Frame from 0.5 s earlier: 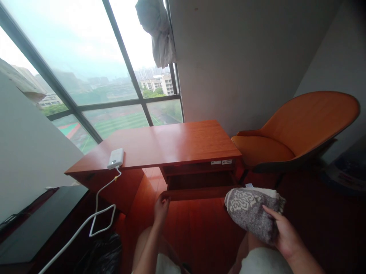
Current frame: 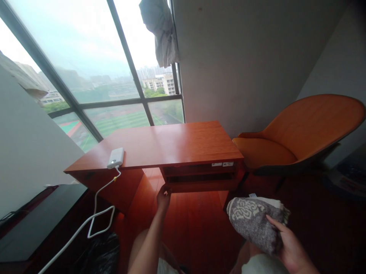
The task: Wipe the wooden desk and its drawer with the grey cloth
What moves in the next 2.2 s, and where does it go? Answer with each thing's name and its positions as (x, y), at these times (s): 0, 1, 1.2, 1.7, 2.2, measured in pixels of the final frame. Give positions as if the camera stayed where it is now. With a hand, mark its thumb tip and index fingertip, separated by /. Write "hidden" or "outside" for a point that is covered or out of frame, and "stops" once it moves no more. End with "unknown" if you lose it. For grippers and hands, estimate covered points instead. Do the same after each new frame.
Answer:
grey patterned cloth: (257, 221) (226, 202) (220, 199) (204, 207) (208, 177)
wooden desk drawer: (200, 184) (199, 176) stops
left hand: (170, 189)/(169, 185) (196, 202)/(197, 197) (216, 217)/(213, 203) (197, 208)/(200, 203) (197, 179)/(199, 172)

